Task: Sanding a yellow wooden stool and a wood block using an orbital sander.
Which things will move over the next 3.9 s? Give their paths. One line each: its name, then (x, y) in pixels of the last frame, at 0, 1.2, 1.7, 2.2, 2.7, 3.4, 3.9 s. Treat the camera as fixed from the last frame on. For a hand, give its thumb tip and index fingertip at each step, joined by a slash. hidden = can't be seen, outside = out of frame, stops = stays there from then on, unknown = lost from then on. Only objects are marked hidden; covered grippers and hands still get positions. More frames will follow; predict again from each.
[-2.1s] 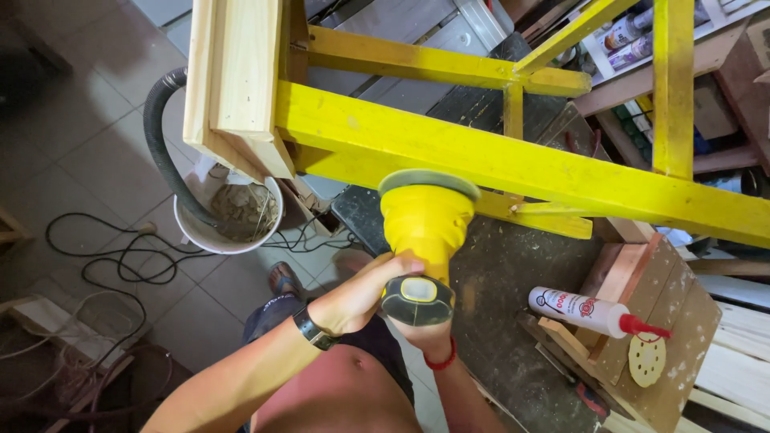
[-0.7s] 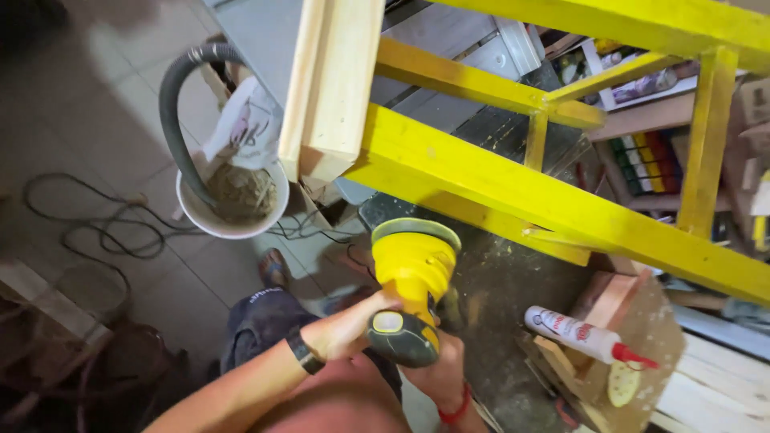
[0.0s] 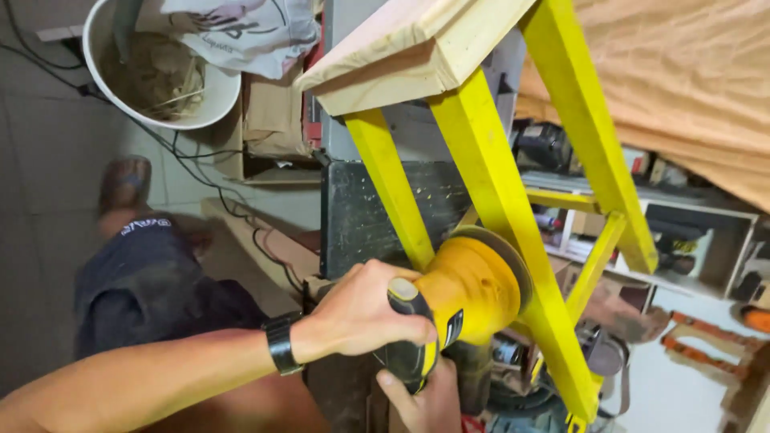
yellow and black orbital sander: (450, 306) (464, 275) (457, 277) (449, 275) (445, 268) (437, 267) (437, 261)
left hand: (428, 330)/(412, 321) (445, 298)/(434, 291) (443, 302)/(449, 279) (439, 300)/(447, 275) (427, 290)/(424, 241) (417, 284)/(420, 239) (416, 282)/(415, 235)
right hand: (384, 366)/(395, 354) (401, 338)/(417, 329) (395, 340)/(418, 328) (387, 336)/(412, 321) (381, 328)/(405, 310) (374, 324)/(398, 305) (372, 322)/(397, 308)

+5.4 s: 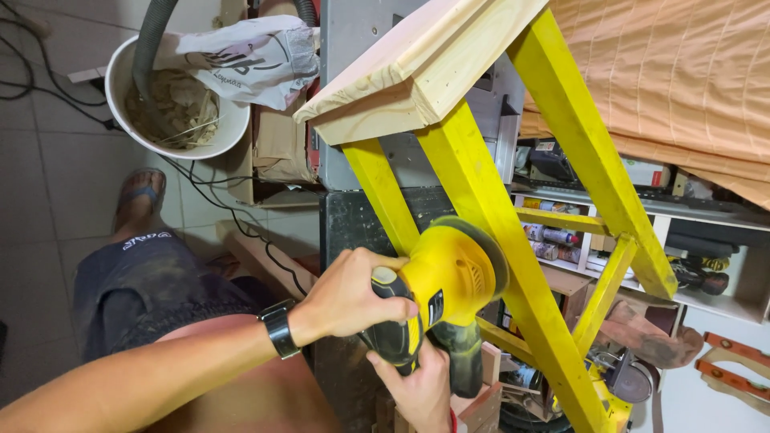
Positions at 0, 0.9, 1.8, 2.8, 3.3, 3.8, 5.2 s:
yellow and black orbital sander: (433, 291) (448, 295) (438, 275) (432, 263) (433, 262) (452, 282) (423, 243)
left hand: (411, 309)/(417, 273) (431, 320)/(423, 306) (417, 300)/(422, 280) (409, 286)/(415, 266) (409, 284)/(412, 248) (438, 311)/(423, 302) (410, 253)/(409, 243)
right hand: (372, 352)/(397, 340) (388, 356)/(411, 346) (379, 344)/(404, 332) (374, 334)/(403, 323) (377, 332)/(405, 321) (392, 353)/(412, 342) (365, 319)/(384, 298)

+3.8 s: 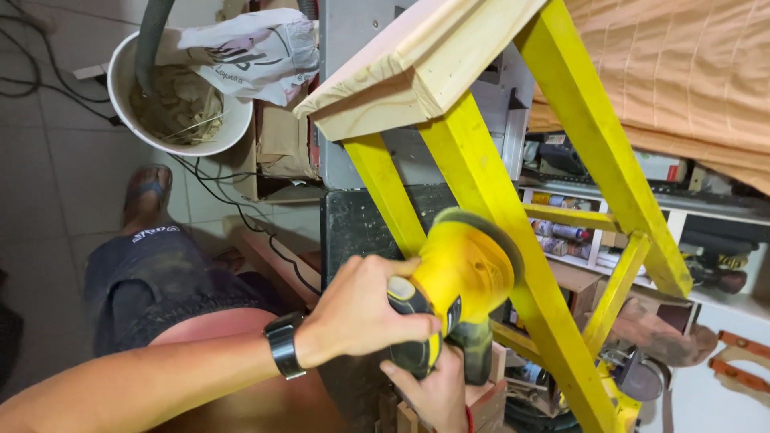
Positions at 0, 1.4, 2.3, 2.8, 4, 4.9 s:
yellow and black orbital sander: (449, 290) (416, 251) (425, 258) (434, 272) (471, 307) (485, 314)
left hand: (430, 325)/(416, 314) (400, 265)/(401, 253) (402, 271)/(407, 260) (413, 286)/(409, 283) (466, 332)/(450, 324) (482, 355)/(462, 338)
right hand: (387, 361)/(409, 349) (356, 331)/(377, 307) (359, 332)/(386, 307) (367, 343)/(392, 328) (397, 374)/(417, 360) (407, 385)/(433, 364)

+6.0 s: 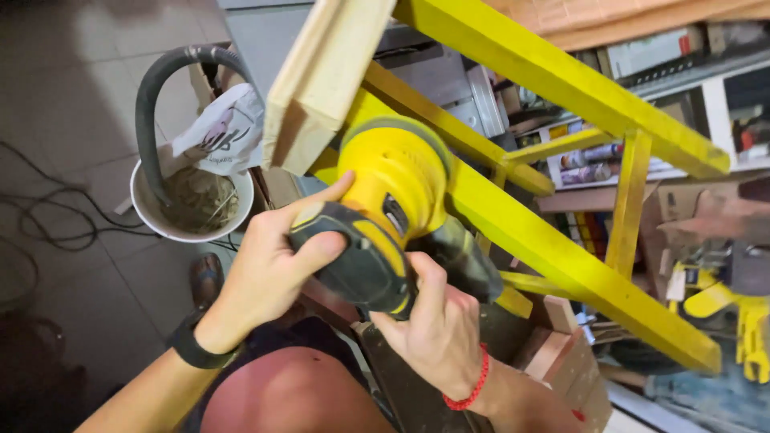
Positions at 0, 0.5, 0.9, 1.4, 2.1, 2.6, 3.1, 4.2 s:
yellow and black orbital sander: (380, 214) (579, 313) (575, 283) (495, 175) (660, 280) (535, 150) (556, 196) (406, 267)
left hand: (350, 240)/(361, 202) (630, 393)/(592, 299) (626, 325)/(601, 283) (517, 130)/(476, 155) (733, 272)/(685, 262) (567, 43)/(489, 107) (604, 135)/(525, 161) (390, 293)/(383, 256)
right hand: (379, 310)/(421, 251) (613, 344)/(574, 317) (554, 356)/(606, 280) (499, 228)/(510, 122) (633, 272)/(626, 190) (548, 201)/(524, 113) (564, 254)/(545, 168) (415, 339)/(439, 296)

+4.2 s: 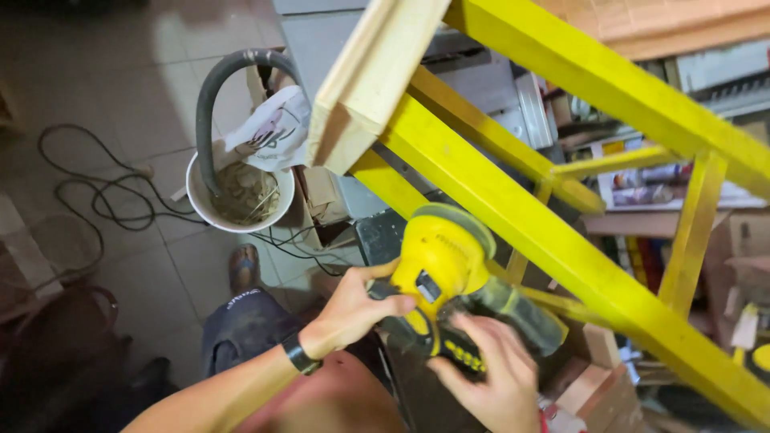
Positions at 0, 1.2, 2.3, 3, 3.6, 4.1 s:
yellow and black orbital sander: (433, 277) (385, 240) (384, 235) (362, 212) (358, 213) (354, 212)
left hand: (415, 302)/(411, 264) (351, 260)/(364, 207) (345, 253)/(364, 199) (331, 232)/(344, 182) (329, 228)/(342, 184) (324, 225)/(339, 181)
right hand: (436, 352)/(465, 311) (351, 312)/(386, 341) (348, 310)/(387, 342) (327, 290)/(368, 320) (323, 288)/(363, 321) (319, 285)/(358, 316)

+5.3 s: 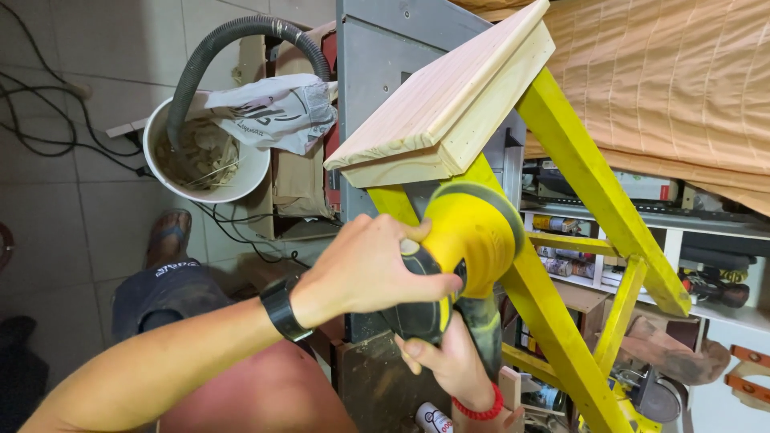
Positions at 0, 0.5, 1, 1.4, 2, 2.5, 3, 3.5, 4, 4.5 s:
yellow and black orbital sander: (452, 259) (453, 266) (442, 259) (431, 257) (424, 253) (425, 252) (428, 251) (426, 249) (425, 242) (458, 298)
left hand: (454, 285)/(420, 257) (453, 288)/(415, 261) (433, 272)/(420, 224) (419, 267)/(414, 223) (412, 257)/(409, 221) (415, 253)/(412, 221) (419, 252)/(416, 221) (413, 251)/(414, 217) (411, 245)/(413, 209) (445, 299)/(444, 260)
right hand: (403, 334)/(403, 352) (398, 340)/(402, 355) (382, 331)/(402, 360) (374, 325)/(400, 358) (372, 322)/(396, 351) (372, 320)/(393, 345) (373, 320)/(396, 345) (368, 317)/(393, 338) (366, 313)/(393, 325) (395, 360)/(411, 374)

